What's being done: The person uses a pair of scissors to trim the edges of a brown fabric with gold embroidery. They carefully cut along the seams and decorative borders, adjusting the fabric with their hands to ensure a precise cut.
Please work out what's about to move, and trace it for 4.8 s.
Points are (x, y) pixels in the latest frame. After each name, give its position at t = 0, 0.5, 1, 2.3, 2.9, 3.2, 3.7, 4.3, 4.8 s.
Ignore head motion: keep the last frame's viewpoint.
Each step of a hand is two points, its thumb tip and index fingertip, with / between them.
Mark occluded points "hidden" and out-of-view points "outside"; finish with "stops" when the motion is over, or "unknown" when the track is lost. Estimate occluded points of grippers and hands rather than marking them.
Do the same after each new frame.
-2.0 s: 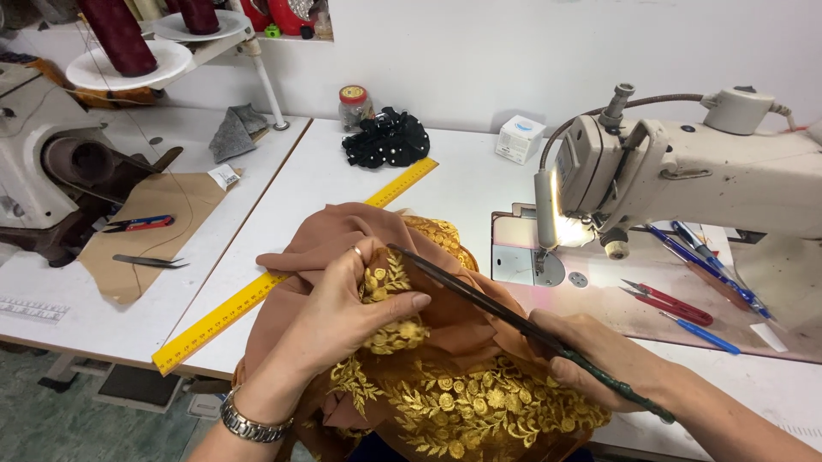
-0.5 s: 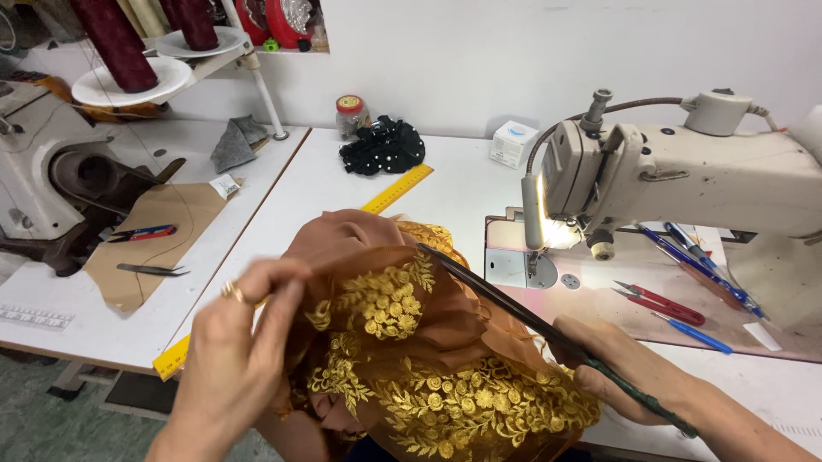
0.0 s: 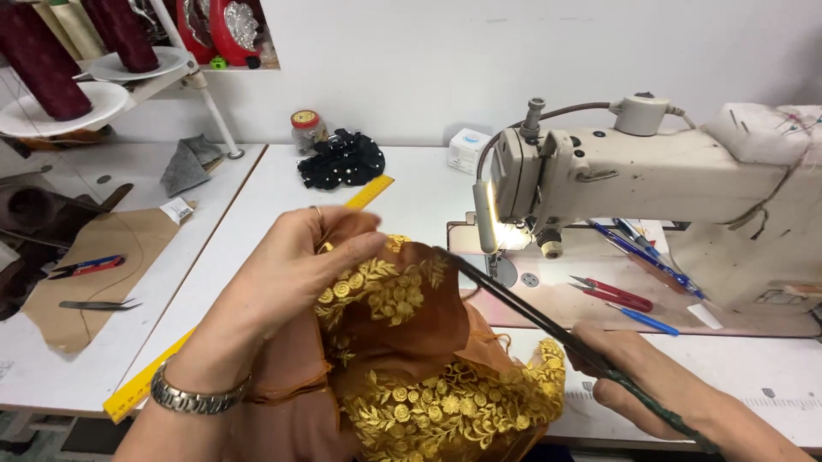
large black scissors with green handles: (565, 339) (537, 334) (525, 331) (512, 329) (511, 328) (511, 331) (514, 334) (511, 336) (506, 335)
brown fabric with gold embroidery: (401, 353) (393, 355) (387, 346) (382, 351) (380, 355) stops
left hand: (382, 235)/(389, 233) (329, 204)/(311, 256) (349, 237)/(304, 246) (365, 254)/(314, 263) (363, 259)/(326, 261) (362, 259)/(332, 257) (364, 259)/(337, 254) (369, 264)/(328, 271) (371, 266)/(352, 253)
right hand: (586, 382)/(574, 360) (557, 374)/(566, 367) (544, 367)/(552, 365) (539, 367)/(535, 361) (539, 370)/(544, 364) (534, 371)/(545, 366) (526, 368)/(547, 366) (541, 374)/(514, 364) (538, 370)/(523, 367)

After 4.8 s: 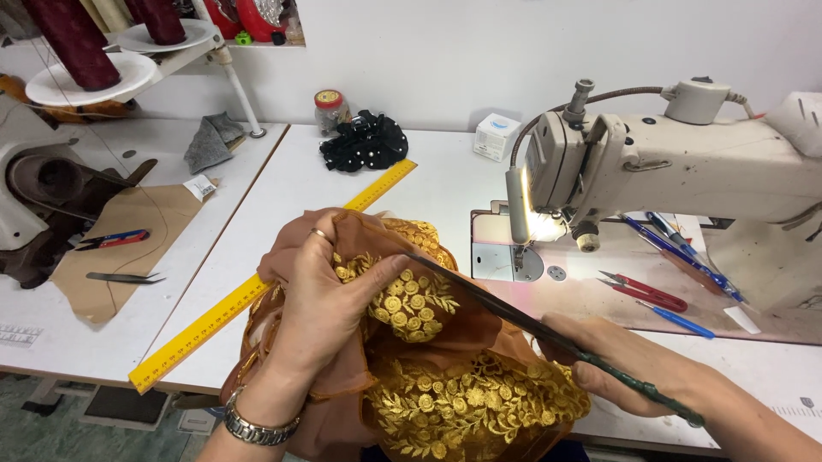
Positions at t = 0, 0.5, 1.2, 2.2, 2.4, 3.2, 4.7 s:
left hand: (404, 252)/(385, 237) (413, 268)/(387, 249) (416, 271)/(396, 233) (410, 326)/(372, 242) (359, 368)/(330, 276) (363, 254)/(349, 228) (337, 347)/(325, 297)
right hand: (577, 369)/(554, 364) (552, 360)/(544, 352) (547, 363)/(550, 355) (564, 359)/(559, 360) (565, 356)/(561, 360) (574, 374)/(566, 370) (563, 350)/(561, 353)

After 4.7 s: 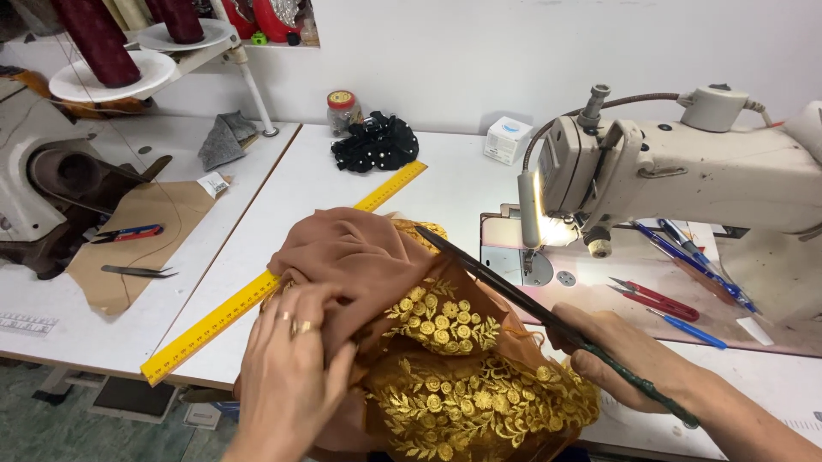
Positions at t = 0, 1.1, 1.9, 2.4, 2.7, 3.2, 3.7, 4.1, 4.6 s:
large black scissors with green handles: (547, 318) (552, 329) (546, 332) (536, 327) (529, 324) (529, 323) (530, 326) (534, 328) (527, 327)
left hand: (346, 345)/(336, 294) (340, 245)/(329, 289) (401, 258)/(403, 241) (396, 252)/(399, 236) (395, 252)/(389, 243) (392, 255)/(383, 235) (394, 257)/(381, 239) (394, 261)/(374, 240) (414, 281)/(399, 271)
right hand: (572, 355)/(569, 358) (577, 365)/(577, 369) (579, 375)/(564, 366) (571, 371)/(558, 361) (556, 368)/(553, 351) (554, 365)/(561, 354) (552, 361)/(560, 357) (555, 363)/(557, 362) (557, 371)/(553, 360)

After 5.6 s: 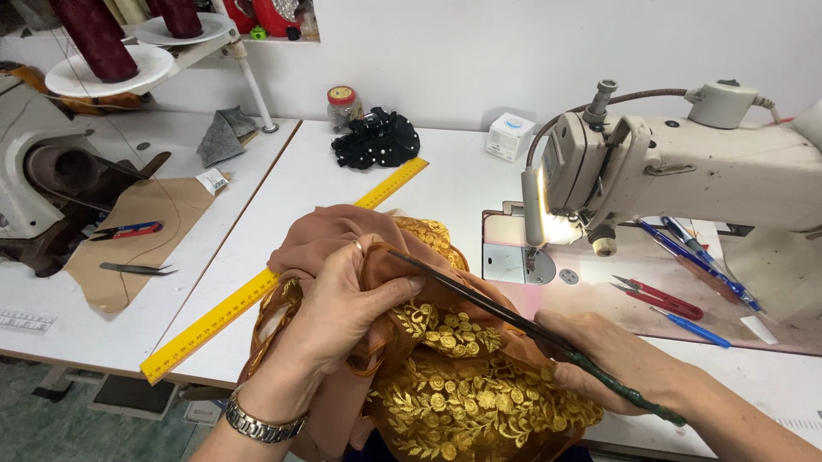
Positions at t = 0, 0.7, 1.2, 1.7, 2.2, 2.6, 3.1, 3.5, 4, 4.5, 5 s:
large black scissors with green handles: (529, 329) (531, 325) (543, 319) (558, 321) (560, 318) (615, 334) (621, 346) (623, 351) (619, 350) (621, 345) (614, 338)
brown fabric with gold embroidery: (414, 346) (415, 346) (416, 346) (419, 346) (408, 347) (401, 319) (429, 340) (431, 338) (430, 338) (430, 334) (438, 329)
left hand: (422, 279)/(402, 277) (437, 304)/(402, 266) (358, 348)/(348, 331) (400, 362)/(364, 357) (208, 368)/(206, 344) (274, 133)/(292, 169) (411, 216)/(455, 203) (401, 179)/(397, 157) (449, 198)/(477, 190) (452, 211)/(441, 226) (433, 198)/(409, 218)
right hand: (549, 370)/(564, 360) (551, 362)/(562, 358) (567, 355)/(565, 357) (587, 361)/(579, 361) (584, 358)/(573, 360) (669, 392)/(618, 331) (647, 393)/(633, 400) (656, 400)/(641, 402) (647, 397)/(640, 399) (649, 391)/(639, 396) (631, 377)/(607, 372)

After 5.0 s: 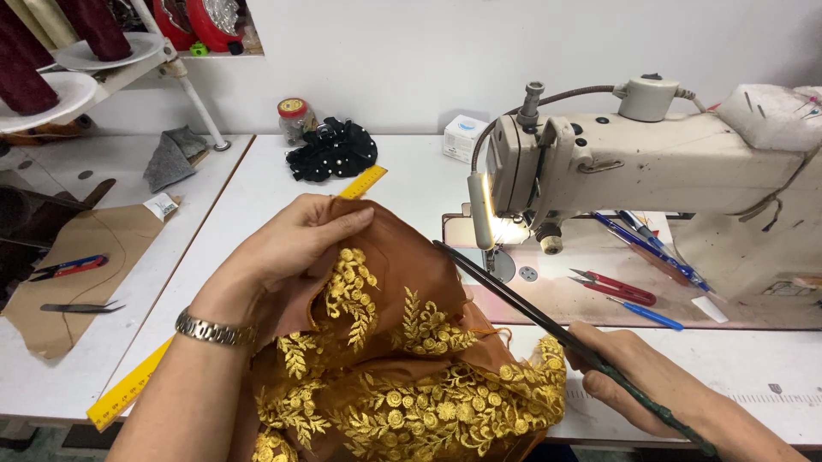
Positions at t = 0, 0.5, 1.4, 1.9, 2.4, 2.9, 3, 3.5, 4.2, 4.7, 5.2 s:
large black scissors with green handles: (563, 336) (542, 329) (514, 316) (517, 317) (516, 318) (516, 322) (514, 319) (510, 320) (510, 321) (522, 325) (524, 332)
brown fabric with gold embroidery: (392, 344) (384, 349) (381, 347) (381, 348) (379, 349) (380, 349) (380, 350) stops
left hand: (372, 212)/(349, 235) (353, 206)/(360, 245) (346, 209)/(344, 246) (341, 209)/(349, 241) (340, 210)/(355, 237) (350, 215)/(360, 255) (357, 219)/(353, 263) (356, 219)/(350, 266) (361, 224)/(344, 275) (350, 252)/(305, 275) (360, 258)/(358, 271)
right hand: (578, 375)/(561, 369) (570, 371)/(562, 367) (528, 356)/(544, 344) (527, 354)/(548, 347) (524, 355)/(543, 351) (534, 364)/(534, 358) (534, 362)/(537, 355) (522, 357)/(540, 351) (532, 363)/(540, 356) (539, 364)/(542, 361) (535, 368)/(545, 365)

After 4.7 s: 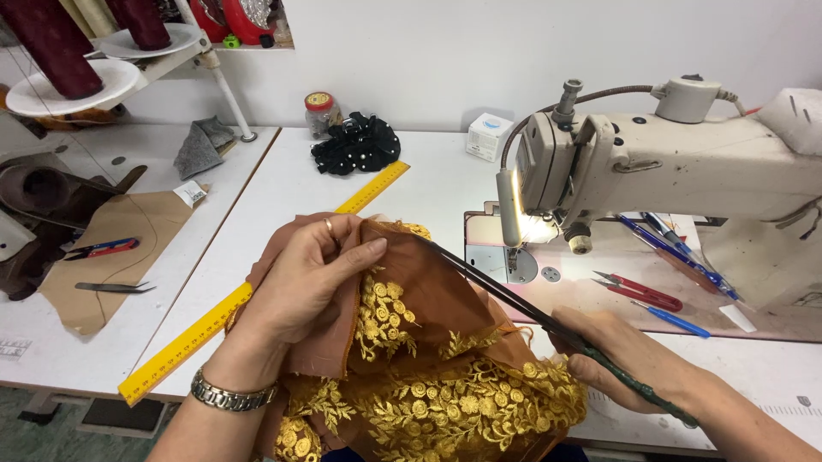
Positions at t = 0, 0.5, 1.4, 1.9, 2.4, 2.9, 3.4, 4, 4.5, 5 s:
large black scissors with green handles: (550, 323) (552, 331) (543, 329) (549, 333) (547, 334) (549, 334) (555, 338) (672, 344) (641, 322) (635, 320)
brown fabric with gold embroidery: (406, 346) (407, 347) (403, 350) (404, 351) (405, 355) (405, 353) (406, 355) (400, 343) (420, 335) (422, 337)
left hand: (384, 242)/(340, 264) (394, 249)/(391, 261) (398, 251)/(347, 272) (390, 258)/(384, 274) (395, 258)/(387, 279) (399, 259)/(353, 281) (402, 259)/(347, 276) (406, 240)/(409, 233) (480, 327)/(487, 296) (468, 330)/(470, 303)
right hand: (569, 362)/(568, 360) (563, 366)/(570, 364) (560, 371)/(574, 360) (551, 368)/(581, 362) (554, 376)/(581, 365) (550, 369)/(581, 364) (561, 374)/(582, 367) (673, 395)/(695, 373) (664, 370)/(655, 319) (681, 327)/(672, 312)

